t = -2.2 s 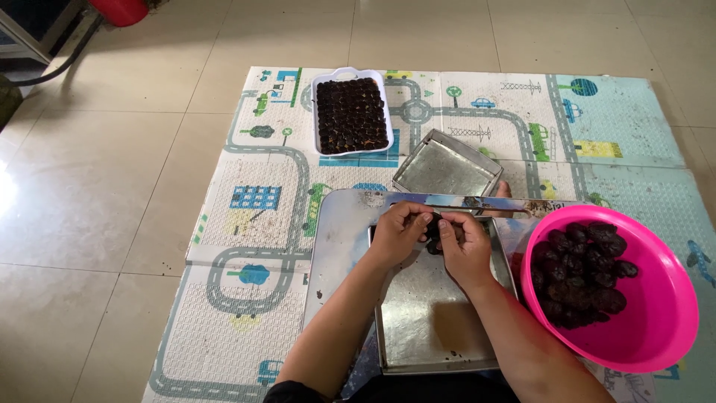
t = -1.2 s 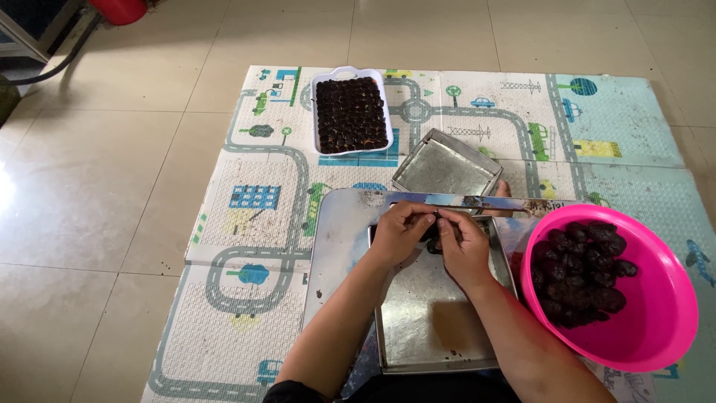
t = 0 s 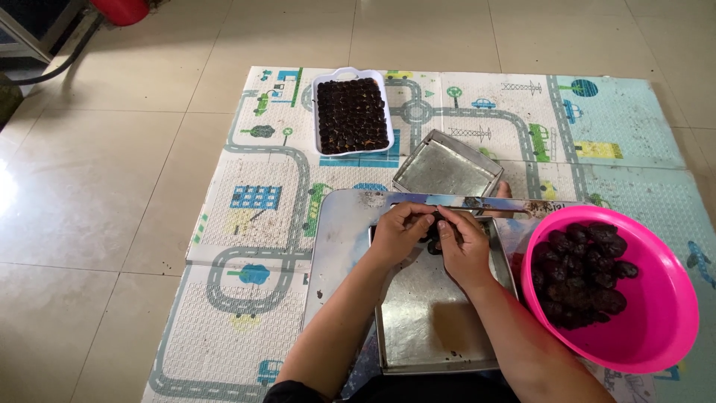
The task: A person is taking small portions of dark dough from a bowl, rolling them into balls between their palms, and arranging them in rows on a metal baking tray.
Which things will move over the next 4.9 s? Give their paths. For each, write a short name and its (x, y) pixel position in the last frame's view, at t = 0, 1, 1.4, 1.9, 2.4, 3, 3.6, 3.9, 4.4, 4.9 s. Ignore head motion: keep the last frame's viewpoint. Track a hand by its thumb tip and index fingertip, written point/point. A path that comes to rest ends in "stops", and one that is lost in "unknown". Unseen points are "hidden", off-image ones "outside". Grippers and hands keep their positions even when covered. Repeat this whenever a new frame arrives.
left hand: (428, 217)/(431, 211) (431, 215)/(432, 207) (426, 214)/(429, 212) (427, 215)/(429, 216) (433, 218)/(431, 219) (435, 221)/(431, 223) (436, 227)/(430, 228) (433, 225)/(429, 225) stops
right hand: (445, 222)/(441, 206) (445, 222)/(447, 208) (441, 222)/(436, 222) (437, 224)/(432, 227) (440, 224)/(438, 234) (449, 220)/(440, 219) stops

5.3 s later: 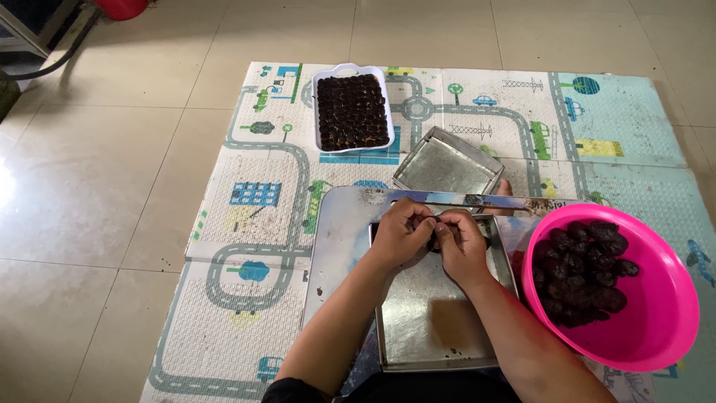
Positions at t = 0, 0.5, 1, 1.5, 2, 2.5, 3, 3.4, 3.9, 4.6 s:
dark dough ball: (433, 223) (435, 222) (437, 225) (401, 250) (417, 246) stops
left hand: (429, 220)/(430, 219) (435, 225)/(434, 217) (430, 218)/(427, 197) (362, 194)/(369, 181) (369, 192)/(371, 180) (377, 194)/(375, 180) (379, 192)/(378, 180) (380, 193)/(380, 182) (383, 193)/(383, 184) (387, 194)/(385, 186)
right hand: (440, 224)/(438, 223) (448, 220)/(443, 218) (449, 217)/(442, 214) (421, 246)/(416, 233) (416, 293)/(415, 258) (430, 305)/(424, 269) (581, 298)/(593, 268) (570, 309)/(586, 279) (567, 316)/(573, 283) (577, 307)/(575, 280)

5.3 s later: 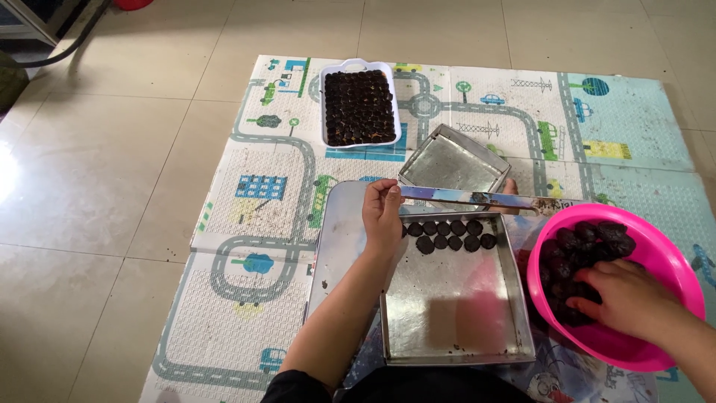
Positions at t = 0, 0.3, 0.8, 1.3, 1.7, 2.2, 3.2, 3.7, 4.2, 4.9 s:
right hand: (577, 306)/(584, 286) (582, 306)/(587, 285) (585, 306)/(585, 286) (581, 294)/(582, 289) (586, 305)/(582, 287) (584, 305)/(584, 291) (597, 311)/(586, 295) (603, 304)/(589, 292) (611, 301)/(595, 291) (594, 306)/(591, 291)

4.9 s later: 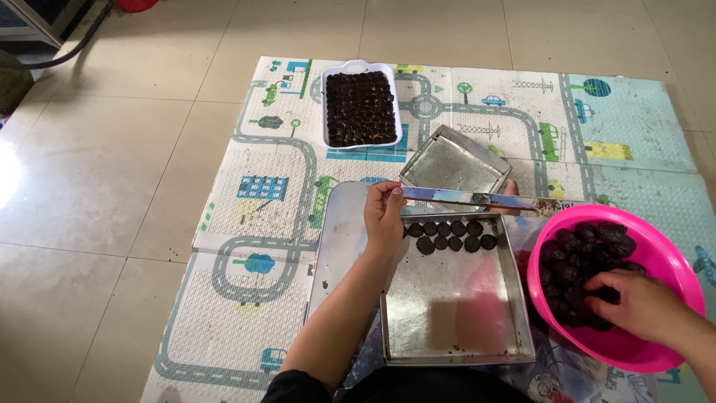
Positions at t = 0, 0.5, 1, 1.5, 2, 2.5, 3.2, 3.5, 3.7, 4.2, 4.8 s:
dark dough ball: (605, 294) (608, 296) (633, 286) hidden hidden hidden (436, 221) (437, 217) (437, 215) (439, 209) (434, 202)
left hand: (397, 192)/(399, 186) (397, 192)/(398, 187) (398, 192)/(399, 186) (398, 192)/(399, 186) (398, 192)/(398, 186) (398, 192)/(399, 186) (400, 191)/(402, 189) (427, 202)/(426, 200) (436, 211)/(435, 204) (435, 212)/(433, 201) (426, 204)/(430, 193)
right hand: (595, 307)/(592, 292) (608, 305)/(593, 295) (632, 273)/(618, 261) (686, 239)/(681, 288) (607, 290)/(593, 281) (666, 253)/(668, 290) (430, 221)/(427, 205) (441, 203)/(439, 190) (439, 204)/(437, 191) (450, 208)/(442, 189) (440, 205)/(438, 193)

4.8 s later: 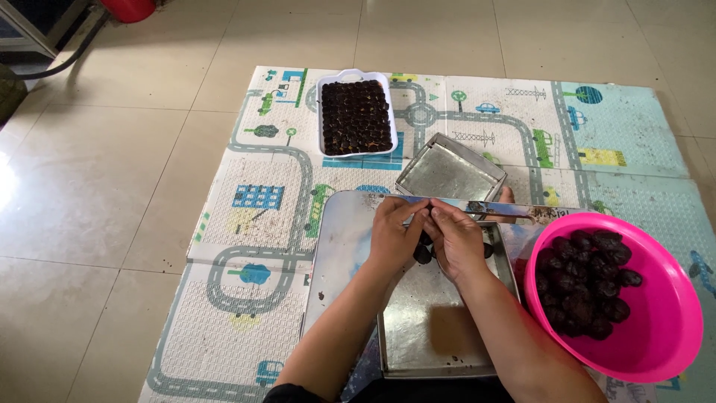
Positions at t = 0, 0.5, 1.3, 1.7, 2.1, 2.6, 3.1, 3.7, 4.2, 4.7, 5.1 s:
dark dough ball: (430, 209) (429, 210) (438, 227) (439, 232) stops
left hand: (421, 211)/(426, 200) (429, 215)/(429, 198) (425, 210)/(430, 221) (423, 211)/(431, 214) (428, 213)/(432, 221) (430, 213)/(433, 219) (431, 216)/(433, 228) (428, 213)/(433, 222) stops
right hand: (436, 212)/(434, 200) (440, 207)/(439, 210) (418, 222)/(422, 205) (416, 225)/(422, 201) (418, 227)/(420, 201) (420, 221)/(423, 201) (420, 223)/(423, 215) (419, 225)/(421, 203) (421, 225)/(421, 203) (420, 224)/(426, 214) (419, 225)/(421, 205)

